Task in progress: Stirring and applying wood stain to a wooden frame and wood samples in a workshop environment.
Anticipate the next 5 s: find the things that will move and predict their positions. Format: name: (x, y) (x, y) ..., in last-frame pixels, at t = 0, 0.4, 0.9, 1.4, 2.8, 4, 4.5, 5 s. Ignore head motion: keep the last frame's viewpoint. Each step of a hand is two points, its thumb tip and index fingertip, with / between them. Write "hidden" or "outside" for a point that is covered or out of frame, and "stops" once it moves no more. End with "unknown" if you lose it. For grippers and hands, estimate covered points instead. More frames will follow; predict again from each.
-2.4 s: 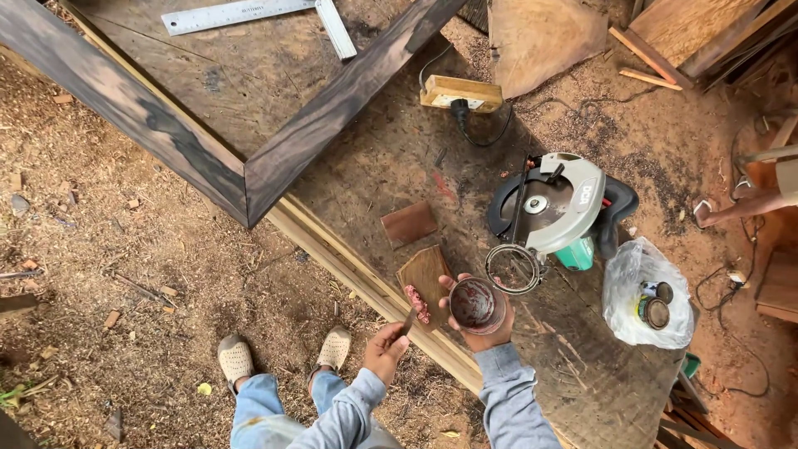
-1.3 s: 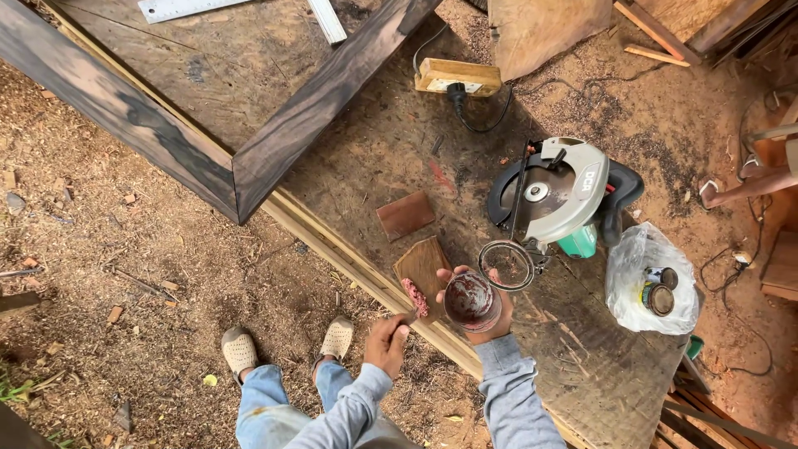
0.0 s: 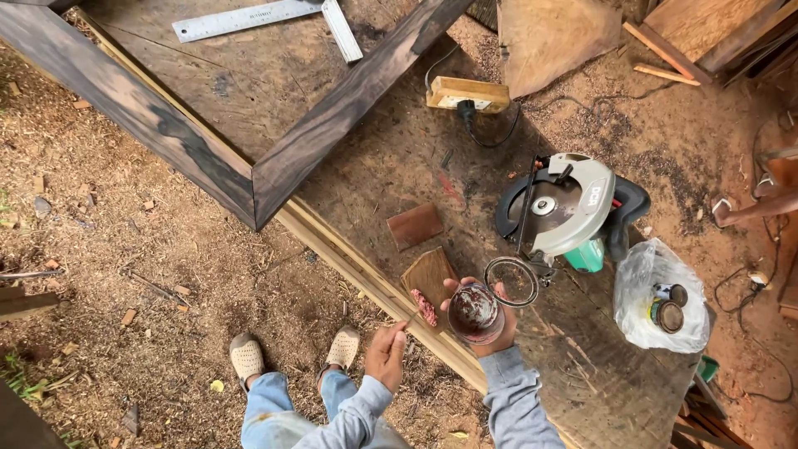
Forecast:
open tin can with blue label: (475, 313) (474, 317) (473, 318) (469, 322) (435, 351) (446, 374) (443, 367) (448, 373)
flat metal scraper blade: (403, 328) (410, 331) (388, 333) (411, 331) (337, 375) (278, 446) (242, 438) (299, 416)
left hand: (400, 335)/(405, 322) (409, 337)/(409, 324) (380, 337)/(384, 327) (407, 328)/(398, 337) (383, 430)/(376, 393) outside/(378, 410) (365, 442)/(371, 396) (366, 435)/(354, 403)
right hand: (501, 284)/(465, 282) (501, 287)/(464, 284) (500, 285)/(463, 285) (496, 286)/(462, 287) (483, 320)/(424, 306) (507, 346)/(458, 318) (506, 359)/(473, 315) (514, 371)/(481, 324)

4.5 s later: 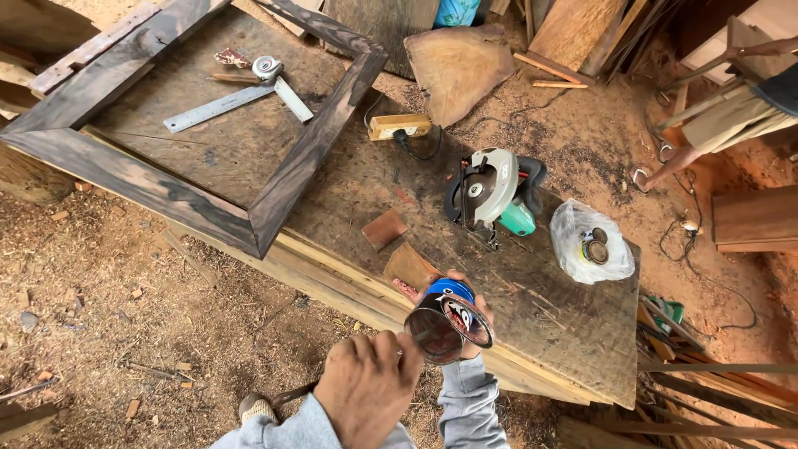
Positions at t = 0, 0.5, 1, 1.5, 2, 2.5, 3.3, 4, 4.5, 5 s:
open tin can with blue label: (441, 319) (445, 319) (441, 324) (448, 324) (454, 321) (449, 318) (446, 316) (458, 311) (451, 325) (441, 330)
flat metal scraper blade: (305, 390) (342, 372) (312, 381) (316, 376) (300, 383) (305, 376) (341, 362) (373, 350) (400, 337) (377, 347)
left hand: (396, 372)/(392, 338) (396, 373)/(381, 353) (391, 376)/(387, 356) (401, 373)/(395, 352) (379, 392)/(391, 358) (388, 361)/(378, 347) (402, 360)/(391, 321) (430, 371)/(411, 336) (422, 375)/(417, 340) (419, 379)/(401, 348)
right hand: (484, 297)/(452, 275) (490, 301)/(458, 276) (488, 309)/(455, 284) (492, 308)/(463, 281) (500, 306)/(473, 278) (500, 309)/(474, 277) (488, 317)/(456, 287) (488, 312)/(452, 292) (475, 303)/(418, 304) (477, 307)/(431, 311)

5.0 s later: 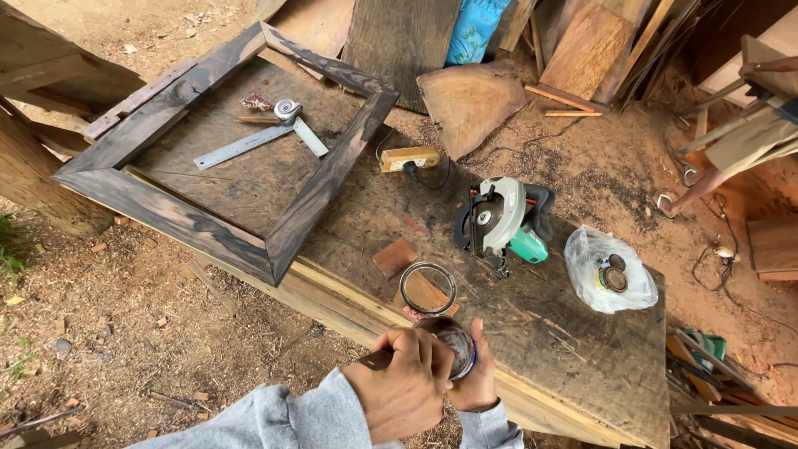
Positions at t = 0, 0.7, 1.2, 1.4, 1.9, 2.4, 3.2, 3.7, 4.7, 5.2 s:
open tin can with blue label: (449, 347) (432, 348) (455, 347) (456, 343) (455, 350) (454, 348) (450, 346) (445, 341) (456, 271) (450, 277)
flat metal scraper blade: (380, 359) (405, 339) (443, 358) (430, 351) hidden hidden hidden hidden (390, 347) (402, 340)
left hand: (422, 392)/(404, 361) (422, 397)/(392, 372) (433, 378)/(416, 372) (435, 382)/(415, 377) (442, 402)/(422, 394) (433, 393)/(416, 380) (435, 397)/(416, 386) (426, 391)/(410, 373) (383, 363)/(382, 364) (408, 340)/(406, 344)
right hand: (484, 323)/(438, 327) (479, 330)/(438, 320) (474, 347)/(475, 325) (499, 340)/(469, 322) (499, 341)/(470, 325) (500, 341)/(464, 324) (496, 331)/(462, 311) (492, 326)/(457, 307) (483, 266)/(445, 259) (477, 262)/(440, 262)

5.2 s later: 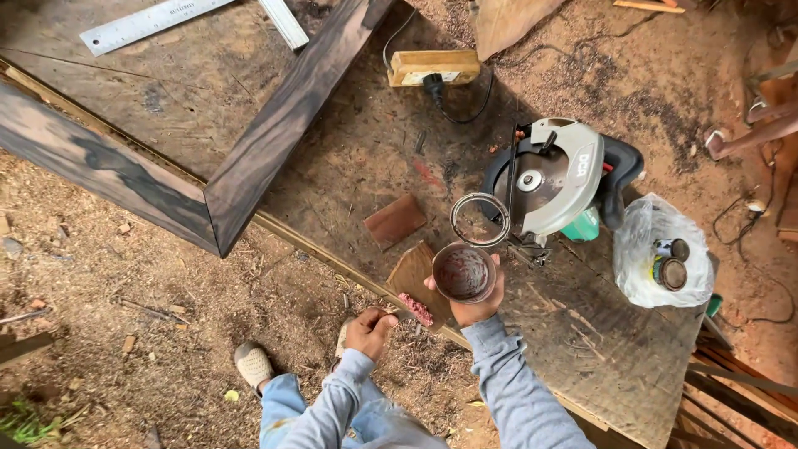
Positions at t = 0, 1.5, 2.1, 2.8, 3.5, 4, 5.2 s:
open tin can with blue label: (464, 272) (458, 277) (459, 273) (459, 276) (464, 305) (496, 361) (457, 417)
flat metal scraper blade: (389, 318) (384, 320) (393, 323) (411, 335) hidden hidden outside
left hand: (396, 321)/(393, 322) (381, 331)/(368, 335) (392, 335)/(393, 344) (416, 348)/(413, 360) unknown
right hand: (504, 259)/(454, 247) (497, 260)/(450, 248) (497, 260)/(449, 248) (496, 262)/(450, 249) (512, 292)/(468, 265) (507, 393)/(453, 374) (521, 382)/(469, 360)

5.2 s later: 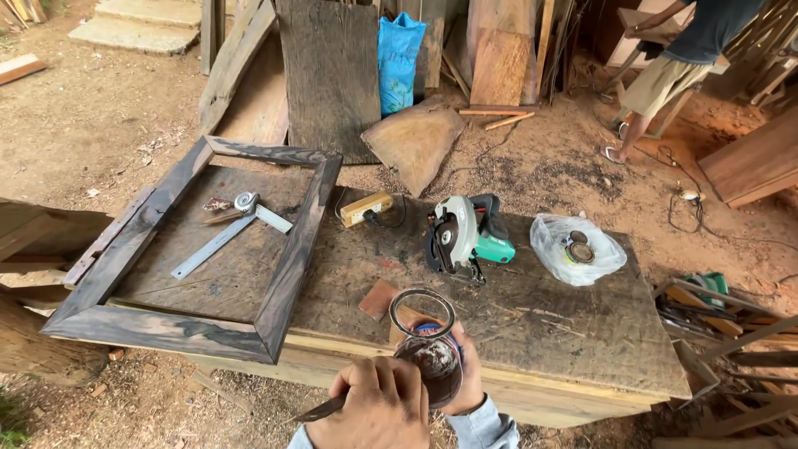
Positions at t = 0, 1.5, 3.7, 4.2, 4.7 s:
open tin can with blue label: (431, 364) (416, 355) hidden hidden hidden
flat metal scraper blade: (337, 403) (324, 419) (409, 354) (404, 359) (415, 355)
left hand: (396, 400)/(377, 378) (393, 401)/(375, 369) (407, 382)/(397, 380) (400, 385)/(390, 387) (422, 393)/(401, 391)

